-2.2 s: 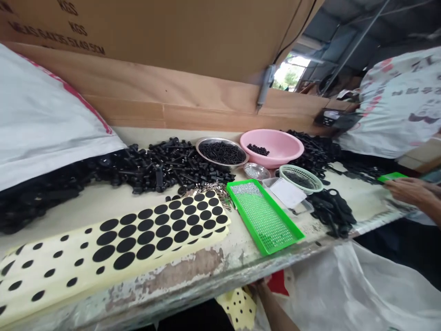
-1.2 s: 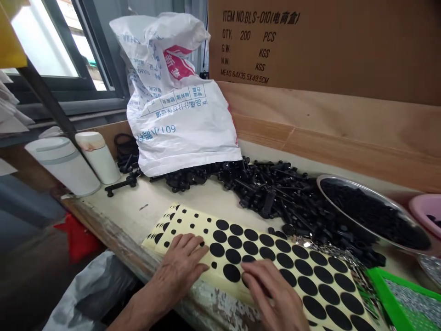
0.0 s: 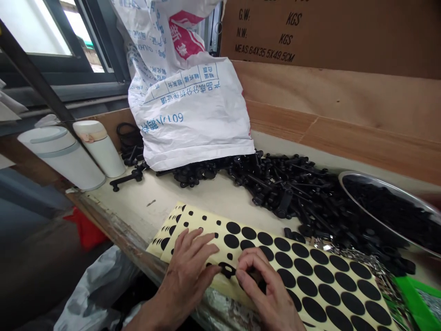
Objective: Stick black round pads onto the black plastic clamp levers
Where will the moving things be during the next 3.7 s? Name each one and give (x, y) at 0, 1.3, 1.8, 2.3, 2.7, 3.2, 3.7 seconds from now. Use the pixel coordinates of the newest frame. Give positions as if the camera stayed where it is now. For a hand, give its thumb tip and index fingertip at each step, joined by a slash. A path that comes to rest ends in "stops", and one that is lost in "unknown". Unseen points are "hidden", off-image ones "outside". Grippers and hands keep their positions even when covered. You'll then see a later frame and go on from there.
black plastic clamp lever: hidden (249, 198) (260, 273) (232, 235) stops
black round adhesive pad: (227, 269) (295, 223) (268, 246) (250, 250) stops
left hand: (213, 263)/(220, 255) (251, 206)/(250, 201) (260, 273)/(259, 271) (235, 235)/(235, 233) (235, 234)/(236, 232) stops
right hand: (240, 267)/(241, 279) (308, 242)/(302, 235) (274, 250)/(281, 216) (268, 255)/(264, 269) (255, 251)/(252, 264) (254, 249)/(251, 262) (254, 250)/(250, 258)

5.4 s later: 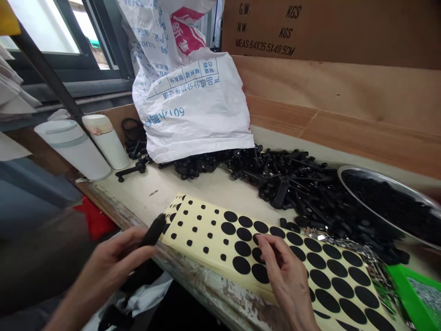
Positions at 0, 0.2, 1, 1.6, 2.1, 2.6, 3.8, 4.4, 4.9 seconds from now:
black plastic clamp lever: hidden hidden hidden hidden hidden hidden (228, 160) (234, 207) (221, 207)
black round adhesive pad: (230, 217) (230, 217) (226, 216) (227, 226) (231, 213) (240, 217) (285, 208) (258, 212) (240, 219)
left hand: (156, 241)/(155, 237) (143, 238)/(145, 233) (224, 228)/(228, 216) (223, 227)/(224, 219) (228, 214)/(226, 218) (214, 189)/(214, 180) (234, 169)/(234, 167) (234, 213)/(238, 210) (224, 205)/(230, 208)
right hand: (257, 238)/(253, 241) (246, 233)/(241, 228) (235, 215)/(234, 220) (235, 221)/(235, 228) (243, 214)/(241, 215) (253, 222)/(254, 229) (274, 205)/(289, 194) (270, 213)/(268, 227) (251, 218)/(250, 232)

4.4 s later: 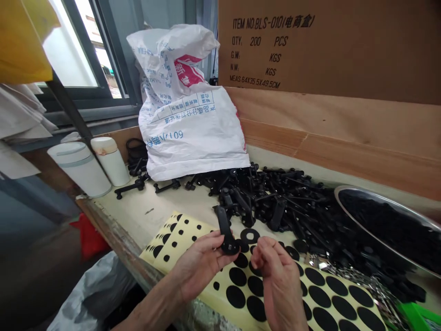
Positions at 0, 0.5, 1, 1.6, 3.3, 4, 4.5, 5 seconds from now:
black plastic clamp lever: (225, 230) (214, 230) (216, 233) (217, 233) (160, 249) hidden hidden hidden
black round adhesive pad: (249, 236) (232, 244) (237, 245) (237, 245) hidden hidden hidden hidden
left hand: (225, 237)/(230, 234) (216, 227)/(223, 231) (218, 229)/(226, 234) (218, 230)/(225, 235) (185, 258)/(188, 249) (222, 269)/(221, 259) stops
right hand: (262, 239)/(260, 254) (242, 243)/(242, 258) (236, 243)/(235, 255) (234, 242)/(234, 253) (237, 243)/(232, 245) (228, 254)/(232, 255) (229, 253)/(230, 260) (228, 254)/(228, 263)

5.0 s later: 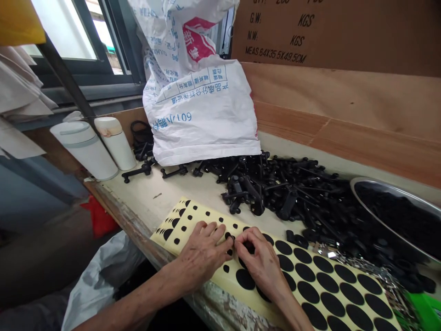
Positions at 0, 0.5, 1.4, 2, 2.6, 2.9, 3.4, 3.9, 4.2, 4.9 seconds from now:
black plastic clamp lever: hidden hidden (236, 196) (234, 212) (232, 217) stops
black round adhesive pad: (230, 239) (234, 233) (259, 221) (254, 230) (249, 230) stops
left hand: (229, 254)/(232, 241) (229, 235)/(227, 240) (236, 197)/(240, 192) (240, 213)/(242, 211) (235, 217)/(238, 217) (236, 217)/(239, 217) (236, 217)/(240, 216) (235, 218)/(240, 215) (236, 218)/(240, 215) (238, 230)/(239, 215)
right hand: (238, 239)/(238, 248) (249, 231)/(244, 230) (272, 232)/(271, 237) (247, 232)/(268, 207) (254, 227)/(254, 243) (252, 227)/(255, 241) (248, 227)/(250, 239) (248, 226)/(249, 238) (249, 227)/(250, 238) (254, 228)/(249, 238)

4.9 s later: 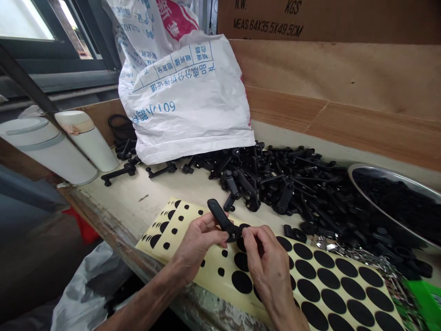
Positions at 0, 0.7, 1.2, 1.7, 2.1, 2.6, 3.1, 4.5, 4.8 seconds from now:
black plastic clamp lever: (232, 188) (232, 188) (232, 188) (232, 188) (232, 188) (232, 188) (232, 188) (232, 216) (240, 247)
black round adhesive pad: (245, 230) (245, 230) (245, 230) (241, 233) (241, 233) (246, 239) (247, 231) (266, 236) (264, 232)
left hand: (230, 233)/(232, 216) (228, 230)/(228, 225) unknown
right hand: (248, 230)/(244, 240) (237, 230)/(234, 242) (254, 230)/(249, 231) (251, 236)/(248, 238) (251, 236)/(249, 241) (258, 238)/(258, 248) (261, 231)/(257, 226) (261, 235)/(276, 212) (255, 235)/(266, 219)

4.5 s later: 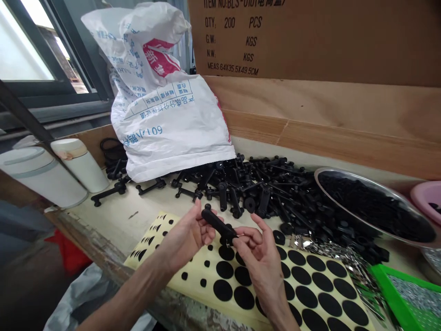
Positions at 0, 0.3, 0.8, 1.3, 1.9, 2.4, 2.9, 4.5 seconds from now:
black plastic clamp lever: (218, 224) (226, 254) (210, 228) (212, 232) (211, 231) (211, 232) (209, 231) hidden
black round adhesive pad: (243, 237) (241, 234) (238, 228) (224, 242) (223, 243) (222, 243) (221, 244) hidden
left hand: (204, 205)/(215, 217) (225, 239)/(235, 240) (211, 221)/(214, 229) (210, 222)/(211, 231) (209, 222)/(212, 230) (209, 223)/(212, 230) (217, 238)/(213, 228) (130, 282)/(134, 268)
right hand: (237, 236)/(251, 215) (233, 237)/(244, 223) (246, 234)/(246, 243) (226, 240)/(226, 254) (225, 238)/(226, 251) (224, 241)/(225, 253) (233, 243)/(225, 250) (235, 255)/(234, 256)

